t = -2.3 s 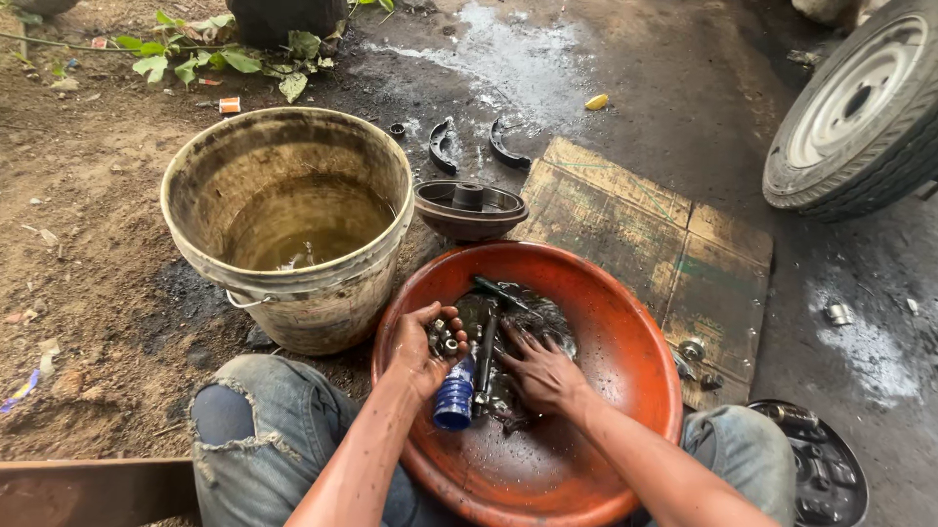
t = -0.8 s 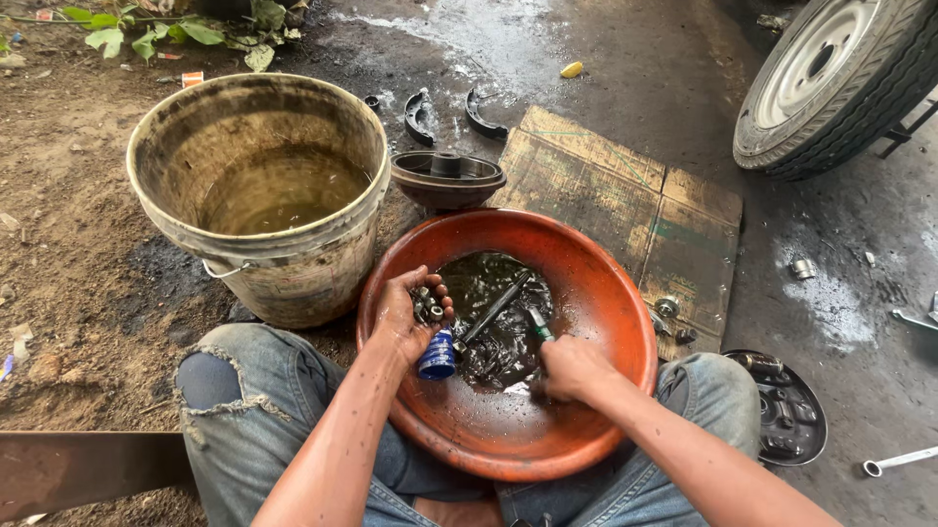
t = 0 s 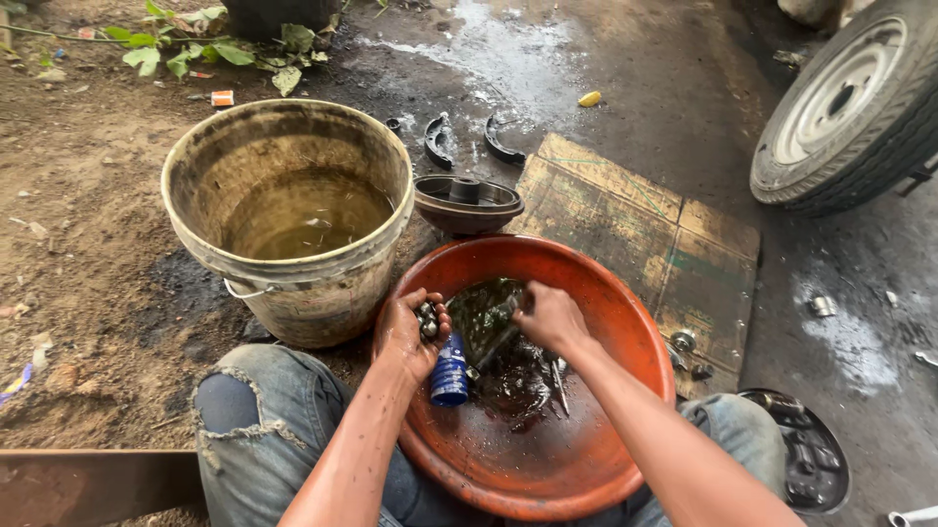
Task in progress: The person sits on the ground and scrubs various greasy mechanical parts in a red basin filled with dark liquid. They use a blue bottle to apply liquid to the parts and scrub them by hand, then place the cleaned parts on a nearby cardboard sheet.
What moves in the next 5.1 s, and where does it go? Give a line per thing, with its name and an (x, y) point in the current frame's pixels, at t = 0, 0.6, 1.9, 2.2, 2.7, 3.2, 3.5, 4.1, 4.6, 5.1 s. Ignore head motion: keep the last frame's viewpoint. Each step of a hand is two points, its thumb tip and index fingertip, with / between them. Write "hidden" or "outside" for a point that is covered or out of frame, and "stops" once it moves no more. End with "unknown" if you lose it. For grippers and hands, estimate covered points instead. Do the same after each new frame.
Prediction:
handful of metal nuts and bolts: (427, 321) (437, 325) (481, 345) (498, 366) (476, 348) (455, 332) (448, 323) hidden hidden hidden
small dark scrubbing rag: hidden (471, 311) (554, 330) (558, 349) (563, 377) (568, 402) stops
left hand: (421, 292)/(434, 299) (433, 297)/(446, 306) (477, 313)/(490, 320) (497, 331)/(514, 336) (485, 319)/(497, 342) (445, 294)/(463, 309) (440, 294)/(456, 301) (490, 302)/(510, 310) (514, 309)/(532, 310) (521, 296)/(532, 303)
right hand: (522, 313)/(524, 306) (479, 328)/(488, 310) (552, 290)/(548, 302) (485, 293)/(499, 329) (471, 315)/(483, 354) (530, 294)/(532, 294) (488, 271)/(483, 279) (502, 308)/(494, 294) (534, 296)/(512, 284) (542, 314)/(522, 308)

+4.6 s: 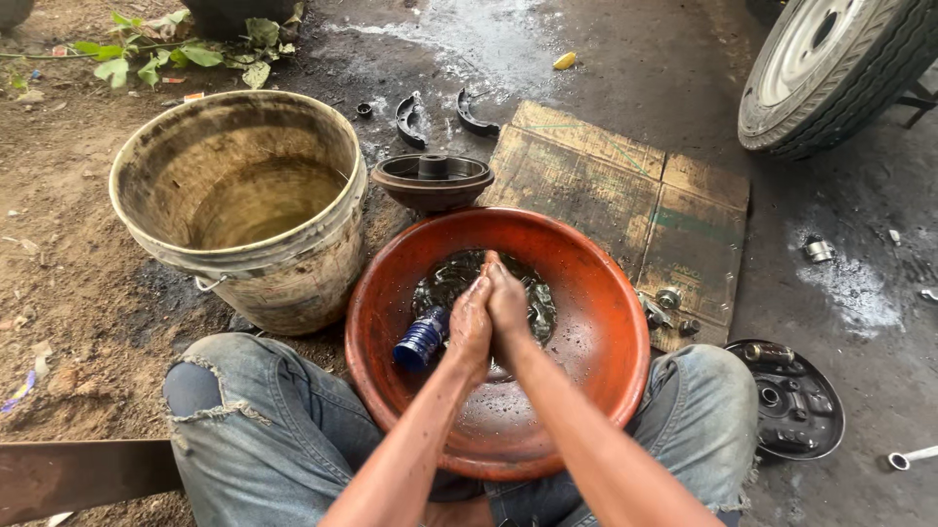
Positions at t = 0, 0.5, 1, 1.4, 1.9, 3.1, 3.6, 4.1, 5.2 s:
handful of metal nuts and bolts: hidden hidden hidden hidden hidden (450, 298) (410, 289) hidden hidden
left hand: (480, 283)/(501, 283) (486, 269)/(501, 277) (495, 262)/(502, 252) (478, 274)/(508, 286) (485, 274)/(499, 266) (435, 274)/(456, 258) (392, 260)/(418, 255) (455, 272)/(476, 266) (480, 262)/(499, 257)
right hand: (494, 267)/(476, 258) (502, 285)/(481, 279) (492, 262)/(466, 267) (492, 261)/(479, 250) (500, 262)/(483, 270) (478, 246)/(467, 239) (464, 252)/(462, 264) (462, 247)/(463, 241) (500, 264)/(484, 260)

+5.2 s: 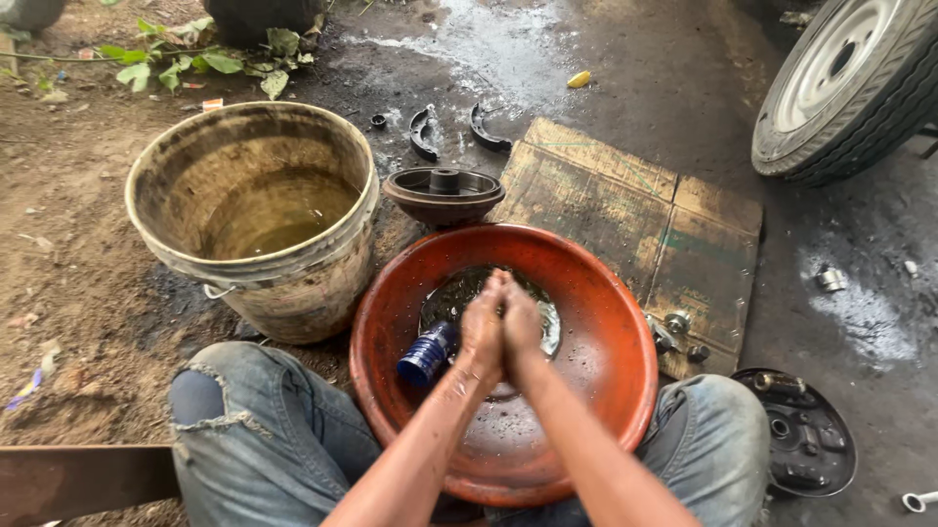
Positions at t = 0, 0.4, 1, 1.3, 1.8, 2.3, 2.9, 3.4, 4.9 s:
handful of metal nuts and bolts: hidden hidden hidden (393, 306) (443, 328) hidden hidden hidden (697, 324)
blue cut plastic bottle: (427, 354) (427, 354) (427, 354) (416, 358) (497, 313) (519, 289) (424, 397) (440, 358) (437, 356)
left hand: (485, 281)/(504, 277) (473, 283)/(492, 281) (390, 270)/(400, 291) (387, 275)/(401, 273) (442, 305)/(451, 308) (458, 288)/(460, 302) (420, 265)/(423, 289) (437, 267)/(441, 293) (475, 298)/(476, 289)
right hand: (505, 283)/(488, 279) (481, 275)/(483, 261) (489, 377)/(462, 329) (441, 372)/(412, 326) (502, 351)/(490, 284) (504, 334)/(520, 265) (450, 416)/(420, 370) (461, 338)/(457, 330) (680, 309)/(679, 316)

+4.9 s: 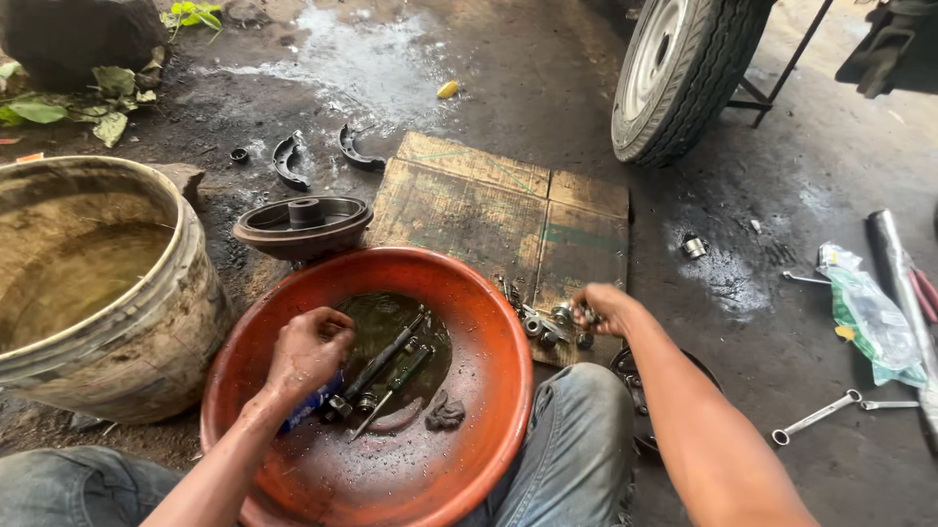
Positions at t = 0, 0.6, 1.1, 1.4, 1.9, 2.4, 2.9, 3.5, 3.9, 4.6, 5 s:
black metal shaft: (380, 360) (380, 360) (380, 360) (380, 360) (389, 380) (357, 345) (339, 370) (345, 368) (313, 352) (327, 354) (328, 360)
small dark scrubbing rag: (444, 413) (444, 413) (444, 413) (444, 413) (444, 413) (444, 413) (431, 369) (353, 326) hidden hidden hidden
left hand: (348, 335)/(350, 324) (369, 329)/(369, 322) (358, 331)/(360, 325) (361, 336)/(362, 329) (330, 356)/(332, 350) (314, 328)/(337, 335) (259, 329)/(280, 338) (283, 335)/(293, 330) (291, 335)/(306, 328) (258, 324)/(288, 326) (276, 321)/(294, 335)
right hand: (572, 301)/(572, 308) (586, 299)/(579, 306) (605, 289)/(599, 290) (466, 295)/(452, 286) (422, 353)/(405, 350) (399, 374)/(396, 354) (420, 379)/(426, 367) (336, 342)/(332, 325) (319, 367)/(320, 345) (340, 375)/(356, 353) (356, 386)/(368, 374)

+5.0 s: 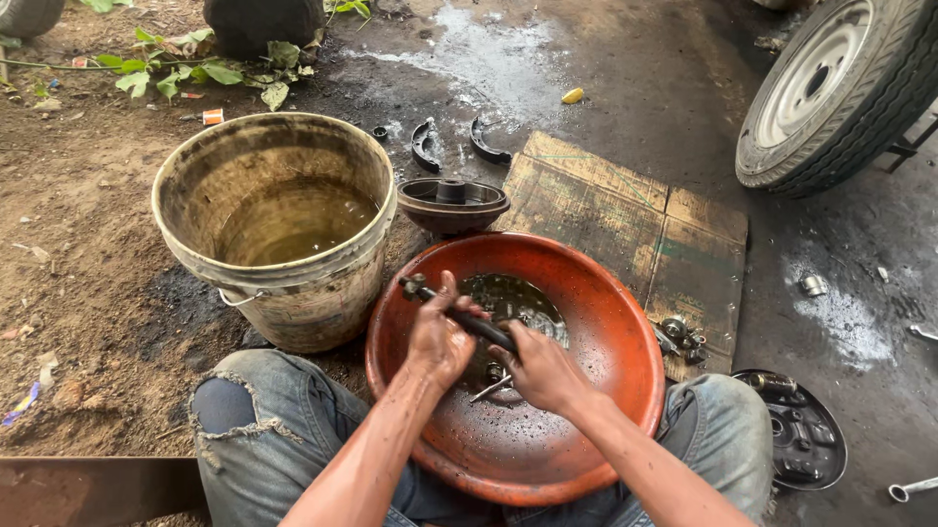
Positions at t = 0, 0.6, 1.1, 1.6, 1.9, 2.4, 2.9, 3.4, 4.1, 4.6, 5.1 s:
black metal shaft: (469, 321) (457, 319) (464, 324) (473, 332) (487, 322) (484, 320) (484, 313) (469, 307) (456, 332) (461, 337) (456, 354)
small dark scrubbing rag: hidden (535, 317) hidden hidden hidden (524, 355) (537, 344) (538, 316) (526, 337) (518, 347) (535, 341)
left hand: (439, 276)/(448, 292) (448, 280)/(430, 296) (453, 276)/(443, 291) (475, 289)/(464, 297) (478, 273)/(455, 291) (477, 266)/(455, 289) (480, 262)/(462, 282) (489, 316)/(473, 295) (502, 347)/(485, 336) (534, 371)/(500, 350) (521, 366)/(504, 346)
right hand: (502, 347)/(508, 339) (538, 328)/(529, 315) (514, 337)/(511, 315) (525, 358)/(523, 346) (534, 327)/(516, 343) (535, 335)/(526, 356) (536, 342)/(534, 359) (547, 347)/(535, 331) (521, 333)/(516, 321) (522, 327)/(513, 323) (526, 337)/(518, 327)

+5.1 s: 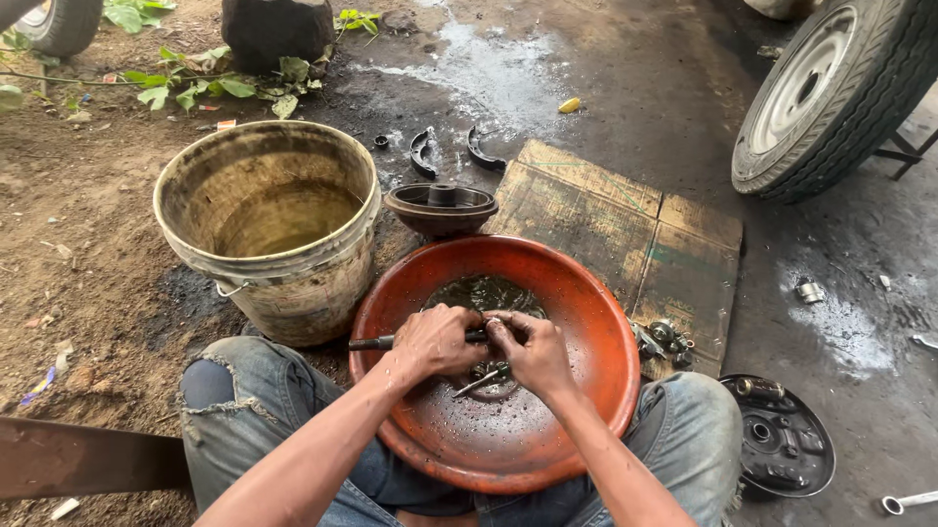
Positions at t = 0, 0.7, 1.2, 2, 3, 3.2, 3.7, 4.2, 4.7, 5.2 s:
black metal shaft: (425, 341) (429, 340) (423, 334) (436, 355) (428, 365) (422, 363) (423, 359) stops
small dark scrubbing rag: (503, 331) (499, 347) (502, 341) hidden hidden hidden (509, 331) (530, 320) (496, 332) (500, 342)
left hand: (486, 353)/(474, 336) (500, 367)/(480, 343) (486, 354)/(483, 331) (487, 319)/(483, 294) (497, 370)/(483, 336) (487, 362)/(485, 326) (484, 370)/(488, 328) (488, 365)/(476, 332) (495, 363)/(483, 348) (494, 364)/(483, 330)
right hand: (493, 327)/(488, 318) (496, 323)/(492, 327) (509, 320)/(494, 319) (522, 338)/(519, 332) (499, 310)/(494, 311) (506, 329)/(496, 324) (509, 319)/(509, 317) (526, 324)/(521, 311) (494, 319)/(495, 319) (498, 336)/(496, 332)

